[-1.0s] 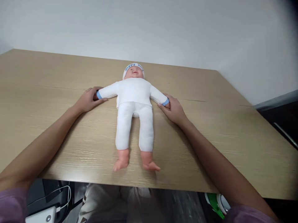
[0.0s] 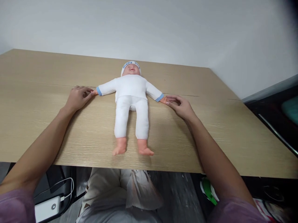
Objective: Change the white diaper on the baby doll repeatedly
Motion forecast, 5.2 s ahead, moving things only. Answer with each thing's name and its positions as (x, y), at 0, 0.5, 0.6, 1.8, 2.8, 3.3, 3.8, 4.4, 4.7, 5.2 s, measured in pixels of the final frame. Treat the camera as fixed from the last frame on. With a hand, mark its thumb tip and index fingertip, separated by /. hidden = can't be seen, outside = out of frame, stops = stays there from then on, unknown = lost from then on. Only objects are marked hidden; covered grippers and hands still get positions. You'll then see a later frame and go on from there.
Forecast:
right hand: (165, 103)/(165, 98) (165, 103)/(165, 98) (165, 103)/(165, 98) (165, 102)/(166, 98) (164, 102)/(165, 98) (164, 102)/(165, 98) (165, 103)/(165, 98) (165, 102)/(165, 98) (165, 103)/(166, 98) (155, 101)/(158, 95)

